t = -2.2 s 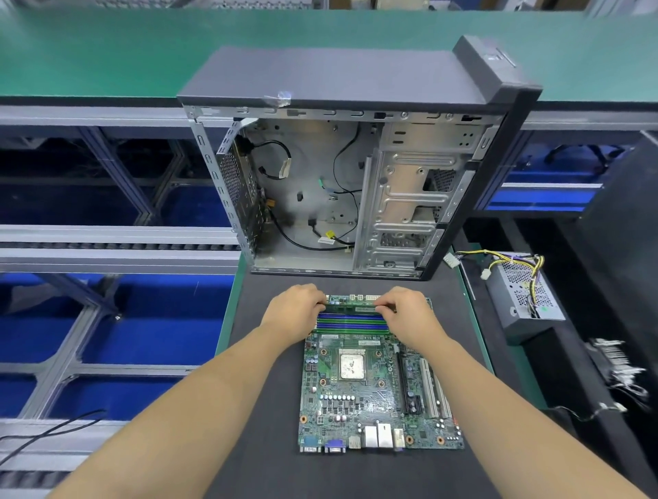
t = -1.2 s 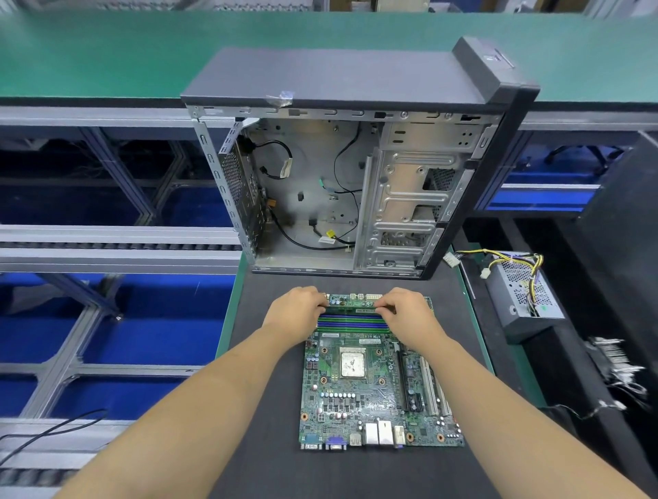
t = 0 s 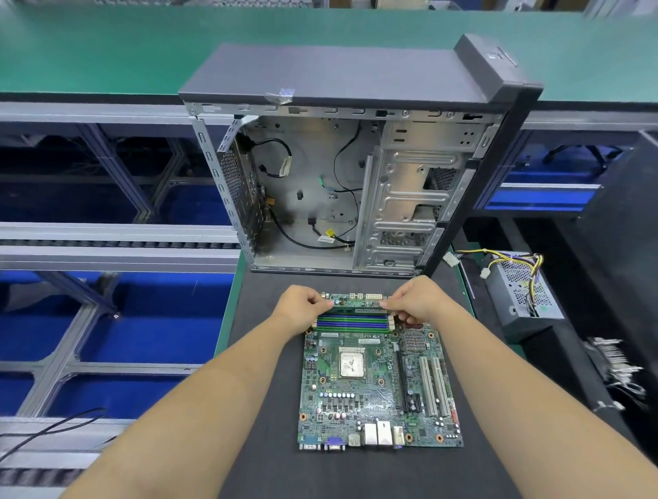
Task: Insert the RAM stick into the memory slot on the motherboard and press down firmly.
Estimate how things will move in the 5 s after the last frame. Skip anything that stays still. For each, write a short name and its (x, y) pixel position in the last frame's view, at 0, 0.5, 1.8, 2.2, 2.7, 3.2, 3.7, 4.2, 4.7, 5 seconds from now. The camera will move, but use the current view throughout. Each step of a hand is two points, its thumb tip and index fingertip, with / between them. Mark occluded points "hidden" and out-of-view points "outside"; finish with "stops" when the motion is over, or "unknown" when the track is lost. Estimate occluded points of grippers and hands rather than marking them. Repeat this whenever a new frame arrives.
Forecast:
left hand: (331, 303)/(321, 315) (331, 303)/(322, 315) (323, 307)/(324, 312) (319, 303)/(322, 306) (309, 300)/(315, 301) stops
right hand: (378, 305)/(388, 313) (383, 305)/(390, 314) (384, 305)/(390, 316) (385, 302)/(388, 316) (382, 306)/(379, 311) (391, 301)/(385, 306) stops

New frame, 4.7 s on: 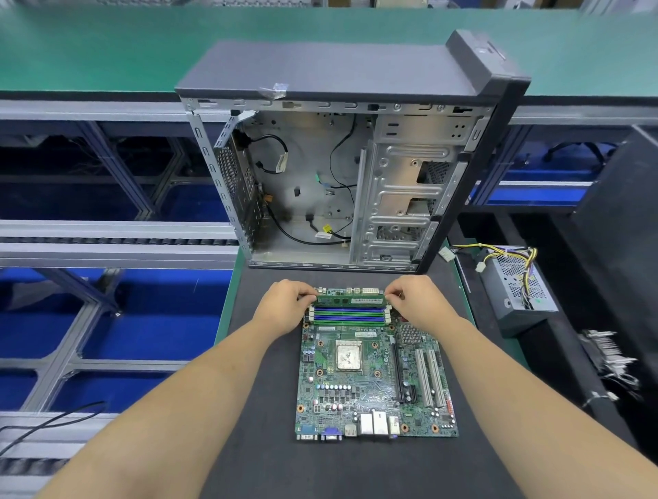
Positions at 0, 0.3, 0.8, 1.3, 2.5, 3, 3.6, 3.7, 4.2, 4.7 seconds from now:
left hand: (310, 294)/(315, 294) (310, 295)/(315, 295) (310, 299)/(317, 298) (338, 298)/(302, 301) (346, 299)/(303, 299) (345, 296)/(301, 296) (346, 298)/(299, 299) (344, 299)/(301, 299) (316, 308)/(305, 308) (314, 310)/(308, 307)
right hand: (391, 295)/(386, 301) (390, 296)/(385, 302) (390, 304)/(386, 310) (364, 303)/(392, 308) (354, 306)/(385, 306) (354, 301)/(382, 309) (352, 305)/(388, 307) (361, 311)/(386, 311) (386, 318)/(395, 328) (393, 320)/(394, 322)

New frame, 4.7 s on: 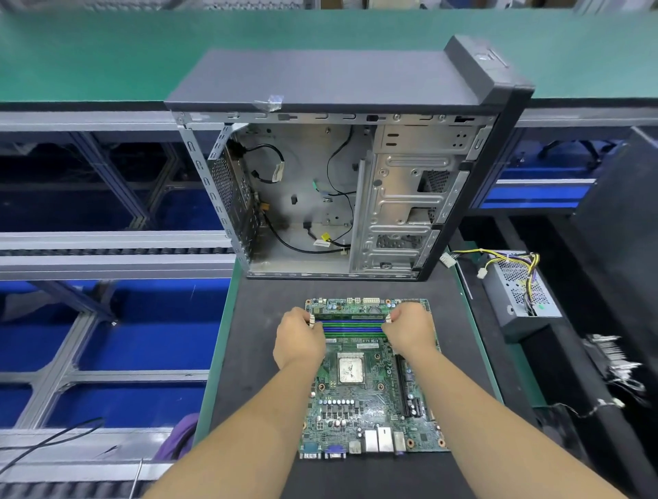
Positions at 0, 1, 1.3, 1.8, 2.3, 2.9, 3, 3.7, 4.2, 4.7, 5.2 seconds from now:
green RAM stick: (351, 317) (350, 317) (351, 318) (351, 321) (351, 317) (551, 297) stops
green motherboard: (374, 377) (374, 377) (374, 377) (374, 377) (374, 377) (374, 377) (376, 377) (377, 376) (465, 388) (461, 390) (458, 388)
left hand: (314, 321)/(308, 318) (338, 309)/(318, 320) (349, 311)/(320, 314) (349, 313)/(317, 312) (336, 320)/(316, 312) (322, 329)/(313, 309) (317, 327)/(305, 305) (315, 340)/(312, 346) (396, 344)/(392, 356) (374, 330)/(374, 345) (291, 262)/(302, 282)
right hand: (395, 330)/(396, 332) (355, 310)/(391, 317) (348, 311)/(386, 309) (343, 313)/(383, 308) (367, 322)/(385, 318) (387, 330)/(387, 309) (405, 314)/(407, 301) (413, 344)/(437, 339) (496, 358)/(518, 347) (497, 346)/(510, 344) (462, 265)/(464, 264)

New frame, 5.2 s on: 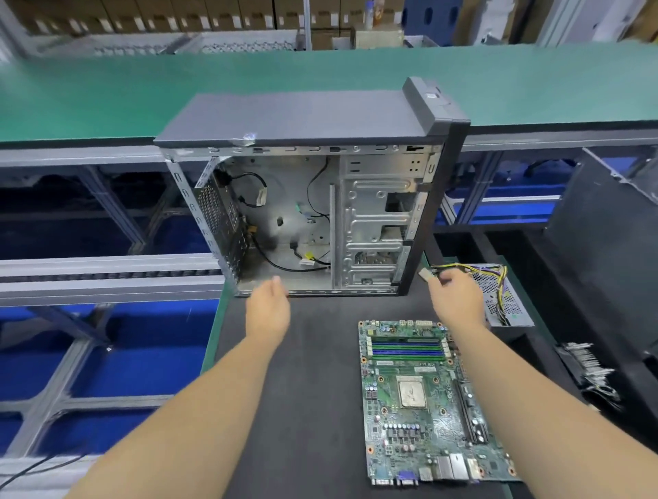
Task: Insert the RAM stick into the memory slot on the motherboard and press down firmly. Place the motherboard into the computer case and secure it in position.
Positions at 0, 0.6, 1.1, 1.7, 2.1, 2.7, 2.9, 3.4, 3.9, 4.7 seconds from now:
green motherboard: (436, 398) (434, 400) (455, 364) (542, 358) (544, 358) (542, 351) stops
open gray computer case: (317, 207) (317, 207) (317, 207) (317, 207) (317, 207) (317, 207) (317, 207) (319, 203) (315, 208) (323, 323)
left hand: (273, 280)/(285, 298) (374, 347)/(354, 353) (385, 315)/(374, 326) (476, 314)/(461, 324) (479, 318)/(457, 308) (429, 306)/(432, 311) (382, 278)/(384, 285) (243, 209)/(186, 217) (187, 198)/(188, 205) (201, 298)/(210, 292)
right hand: (435, 278)/(438, 278) (461, 355)/(487, 366) (484, 318)/(512, 312) (572, 321)/(599, 318) (571, 322)/(591, 318) (565, 282)/(562, 278) (451, 254)/(453, 245) (382, 222)/(436, 207) (391, 200)/(412, 209) (385, 275)/(429, 291)

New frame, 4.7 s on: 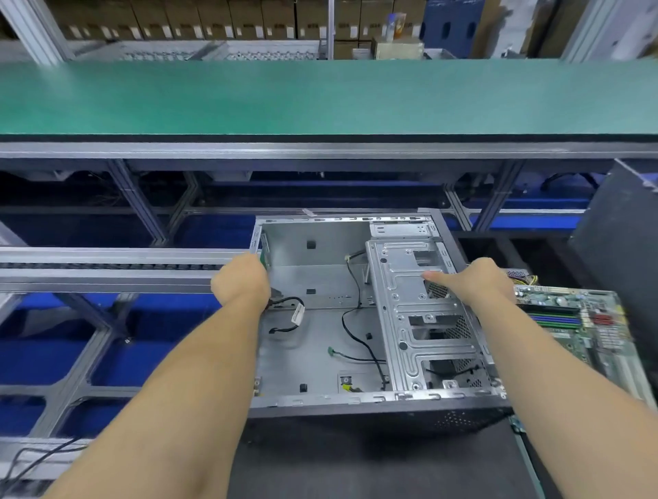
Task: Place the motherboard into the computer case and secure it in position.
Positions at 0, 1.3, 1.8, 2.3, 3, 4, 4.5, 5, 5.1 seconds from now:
open gray computer case: (360, 314) (352, 315) (350, 315) (351, 313) (378, 307) stops
left hand: (244, 285)/(252, 280) (314, 242)/(315, 212) (302, 240)/(285, 214) (313, 248)/(299, 229) (300, 271)/(308, 231) (357, 301)/(363, 280) (371, 345)/(367, 343) (318, 317)/(333, 303) (302, 314)/(313, 303)
right hand: (420, 271)/(461, 289) (403, 320)/(396, 320) (445, 275)/(443, 258) (446, 288)/(449, 279) (457, 273)/(473, 250) (407, 321)/(398, 313) (414, 324)/(420, 329) (431, 305)/(420, 298) (436, 316)/(425, 313)

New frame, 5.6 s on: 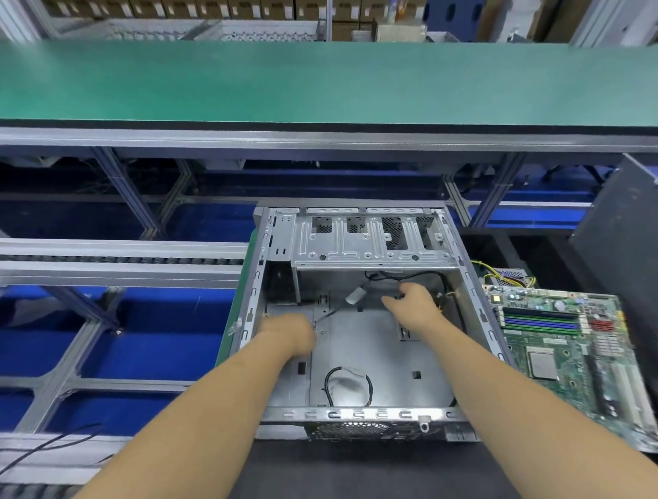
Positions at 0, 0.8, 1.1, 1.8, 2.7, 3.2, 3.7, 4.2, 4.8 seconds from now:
green motherboard: (568, 366) (568, 366) (568, 366) (568, 366) (568, 366) (568, 366) (569, 371) (581, 362) (547, 231)
left hand: (305, 332)/(297, 334) (285, 308)/(283, 292) (337, 323)/(346, 295) (275, 372)/(278, 360) (308, 351)/(305, 353) (510, 277)/(508, 265) (514, 321)/(471, 303) (534, 304)/(491, 292) (479, 157)/(456, 162)
right hand: (387, 300)/(394, 297) (348, 318)/(353, 301) (355, 323)/(357, 327) (331, 352)/(345, 357) (389, 267)/(386, 282) (555, 285)/(571, 275) (577, 341)/(633, 329) (587, 338)/(636, 339) (557, 196)/(607, 199)

